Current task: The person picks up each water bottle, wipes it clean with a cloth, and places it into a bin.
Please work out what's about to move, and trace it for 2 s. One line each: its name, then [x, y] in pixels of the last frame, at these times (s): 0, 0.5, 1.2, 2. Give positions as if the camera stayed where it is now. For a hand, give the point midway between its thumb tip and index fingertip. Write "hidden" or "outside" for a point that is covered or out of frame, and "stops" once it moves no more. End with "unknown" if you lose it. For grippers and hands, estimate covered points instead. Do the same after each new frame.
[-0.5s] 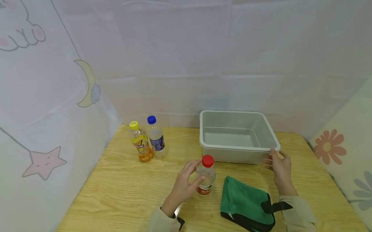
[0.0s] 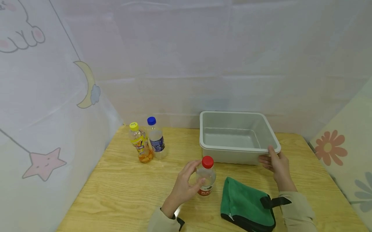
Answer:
clear water bottle with red cap: [206, 177] [208, 175] [217, 150] [228, 117]
left hand: [209, 171] [213, 168] [221, 143] [233, 108]

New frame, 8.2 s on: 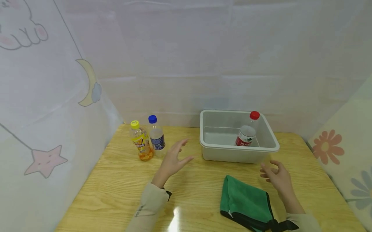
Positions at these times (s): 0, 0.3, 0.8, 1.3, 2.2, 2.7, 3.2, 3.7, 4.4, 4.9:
orange drink bottle with yellow cap: [141, 142] [141, 142] [141, 142] [141, 142] [141, 142] [141, 141] [141, 142] [143, 147] [158, 153] [170, 155]
green cloth with black trim: [245, 203] [245, 203] [245, 203] [245, 202] [244, 203] [244, 204] [244, 203] [244, 203] [243, 198] [242, 194]
left hand: [195, 149] [186, 150] [174, 152] [161, 152] [139, 136] [140, 130] [140, 132] [143, 137] [158, 145] [172, 148]
right hand: [271, 162] [259, 176] [246, 193] [240, 202] [239, 204] [239, 204] [239, 203] [241, 200] [244, 195] [245, 192]

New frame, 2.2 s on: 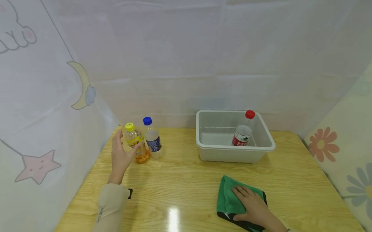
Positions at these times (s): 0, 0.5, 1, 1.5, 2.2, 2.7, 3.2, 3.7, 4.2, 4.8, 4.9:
orange drink bottle with yellow cap: [136, 143] [136, 143] [136, 145] [138, 149] [153, 155] [165, 157] [178, 162] [191, 169] [201, 173] [204, 175] [204, 175]
green cloth with black trim: [241, 203] [241, 204] [241, 203] [242, 203] [240, 198] [239, 194] [235, 187] [233, 178] [233, 174] stops
left hand: [134, 138] [135, 132] [135, 134] [138, 139] [154, 146] [167, 149] [182, 154] [196, 161] [207, 165] [211, 168] [211, 167]
right hand: [236, 204] [236, 204] [236, 204] [238, 200] [241, 195] [242, 192] [238, 184] [238, 176] [238, 171] stops

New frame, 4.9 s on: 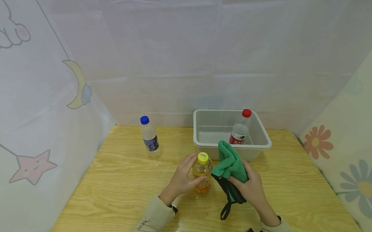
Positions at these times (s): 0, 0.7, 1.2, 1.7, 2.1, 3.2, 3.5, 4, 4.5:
green cloth with black trim: [230, 172] [222, 173] [220, 175] [218, 182] [216, 190] [227, 181] [229, 177] [227, 175] [223, 172]
right hand: [235, 168] [226, 169] [222, 171] [218, 176] [217, 181] [229, 173] [231, 170] [229, 167] [226, 165]

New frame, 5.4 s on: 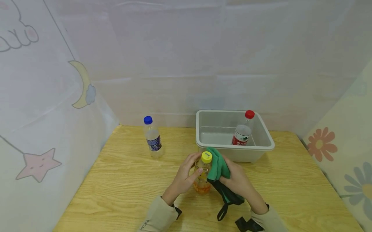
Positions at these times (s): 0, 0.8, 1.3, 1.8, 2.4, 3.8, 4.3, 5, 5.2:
green cloth with black trim: [220, 175] [221, 180] [219, 184] [218, 187] [217, 192] [227, 179] [224, 174] [221, 176] [221, 178]
right hand: [223, 166] [220, 171] [218, 174] [217, 177] [216, 180] [230, 171] [227, 166] [222, 167] [221, 169]

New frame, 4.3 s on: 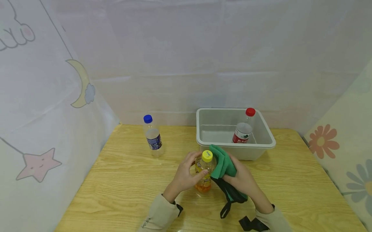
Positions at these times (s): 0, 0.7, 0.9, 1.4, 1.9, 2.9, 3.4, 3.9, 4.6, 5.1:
green cloth with black trim: [225, 173] [222, 175] [221, 177] [220, 184] [219, 189] [221, 188] [226, 179] [229, 176] [233, 175] [233, 174]
right hand: [228, 164] [223, 165] [222, 167] [217, 174] [216, 178] [223, 176] [227, 172] [233, 167] [237, 165] [237, 164]

